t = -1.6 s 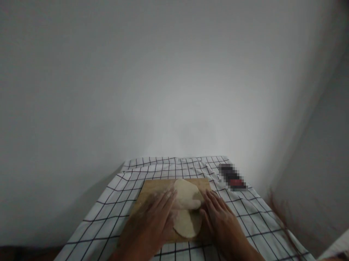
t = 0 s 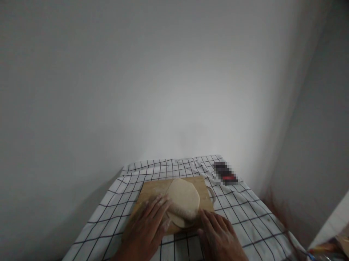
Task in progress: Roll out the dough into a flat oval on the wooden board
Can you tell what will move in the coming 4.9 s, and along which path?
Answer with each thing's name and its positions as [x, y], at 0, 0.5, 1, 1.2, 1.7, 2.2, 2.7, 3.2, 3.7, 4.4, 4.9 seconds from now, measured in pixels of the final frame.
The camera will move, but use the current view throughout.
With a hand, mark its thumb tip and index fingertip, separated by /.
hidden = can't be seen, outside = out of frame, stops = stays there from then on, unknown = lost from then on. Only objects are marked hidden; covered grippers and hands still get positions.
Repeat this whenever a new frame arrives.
wooden rolling pin: [182, 212] [186, 186] [186, 184] [186, 195] [185, 222] [188, 194] [187, 213] [186, 213] [184, 190] [186, 202] [181, 226]
left hand: [165, 220]/[172, 202] [176, 181]/[179, 175] [176, 183]/[177, 178] [175, 201]/[179, 190] [169, 222]/[177, 203] [175, 187]/[179, 180] [174, 221]/[182, 201] [174, 220]/[182, 200] [173, 182]/[177, 178] [176, 203]/[181, 191] [167, 232]/[178, 212]
right hand: [202, 230]/[197, 212] [197, 171]/[199, 176] [196, 175]/[195, 178] [201, 198]/[198, 194] [205, 230]/[200, 215] [199, 175]/[199, 179] [208, 217]/[199, 205] [202, 217]/[197, 201] [193, 170]/[195, 174] [203, 198]/[198, 197] [206, 239]/[197, 227]

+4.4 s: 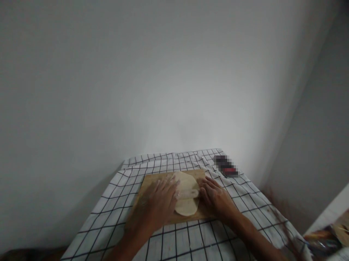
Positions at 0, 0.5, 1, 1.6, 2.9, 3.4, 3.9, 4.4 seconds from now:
wooden rolling pin: [186, 194] [182, 217] [185, 195] [182, 221] [184, 191] [183, 192] [185, 197] [184, 185]
left hand: [176, 195]/[181, 183] [168, 222]/[178, 203] [173, 194]/[179, 184] [163, 230]/[174, 209] [173, 190]/[176, 180] [174, 192]/[176, 181] [175, 202]/[179, 186] [173, 184]/[175, 179]
right hand: [203, 190]/[198, 189] [206, 229]/[198, 217] [200, 185]/[198, 186] [201, 230]/[193, 219] [195, 175]/[194, 177] [196, 180]/[191, 177] [200, 192]/[195, 181] [191, 172]/[189, 174]

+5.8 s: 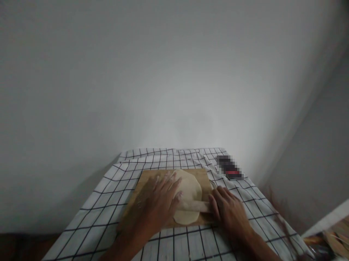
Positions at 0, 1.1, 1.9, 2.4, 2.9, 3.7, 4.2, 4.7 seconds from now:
wooden rolling pin: [192, 206] [193, 200] [187, 182] [187, 181] [185, 175] [188, 193] [184, 172] [185, 173]
left hand: [178, 195]/[182, 182] [183, 207]/[188, 189] [176, 184]/[177, 174] [175, 181]/[176, 171] [172, 173]/[174, 169] [171, 210]/[179, 191] [173, 163]/[174, 162] [171, 168]/[175, 166]
right hand: [211, 195]/[211, 200] [211, 196]/[207, 194] [200, 173]/[197, 173] [198, 170]/[197, 170] [193, 165]/[193, 165] [207, 200]/[201, 184] [194, 158]/[197, 164] [195, 163]/[197, 168]

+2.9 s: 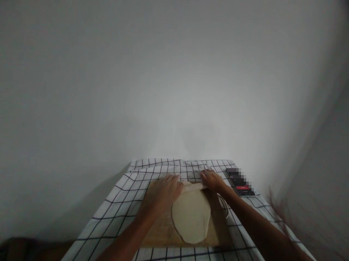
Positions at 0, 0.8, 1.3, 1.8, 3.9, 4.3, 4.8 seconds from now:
wooden rolling pin: [192, 187] [196, 208] [191, 184] [192, 186] [189, 188] [192, 214] [193, 199]
left hand: [180, 185]/[181, 181] [178, 226]/[187, 206] [180, 174]/[181, 173] [178, 180]/[182, 177] [178, 182]/[182, 179] [169, 234]/[179, 211] [180, 198]/[186, 186]
right hand: [201, 178]/[200, 177] [216, 217]/[209, 199] [201, 169]/[204, 176] [203, 176]/[204, 180] unknown

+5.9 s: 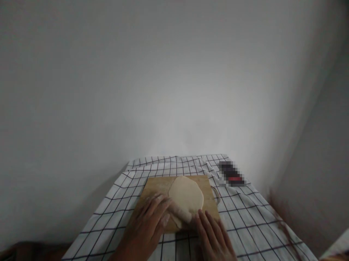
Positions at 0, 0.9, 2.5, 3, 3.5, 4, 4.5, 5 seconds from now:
wooden rolling pin: [181, 212] [189, 182] [185, 181] [185, 182] [186, 190] [192, 165] [200, 161] [202, 160]
left hand: [166, 217]/[172, 201] [177, 177]/[180, 173] [175, 176]/[176, 176] [175, 179]/[179, 176] unknown
right hand: [201, 239]/[197, 218] [198, 170]/[198, 174] [192, 168]/[195, 174] [194, 174]/[195, 174] [199, 188]/[192, 182] [204, 175]/[204, 177] [207, 168]/[207, 172] [208, 168]/[208, 171]

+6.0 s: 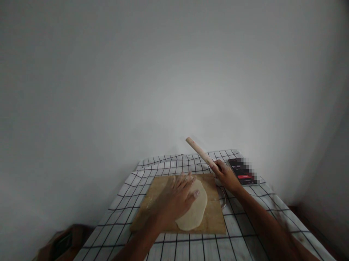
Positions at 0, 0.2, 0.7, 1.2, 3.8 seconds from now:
wooden rolling pin: [206, 157] [205, 157] [206, 157] [204, 159] [179, 232]
left hand: [196, 196]/[198, 180] [197, 195]/[197, 179] [190, 191]/[190, 176] [175, 175]/[176, 168] [170, 199]/[181, 185]

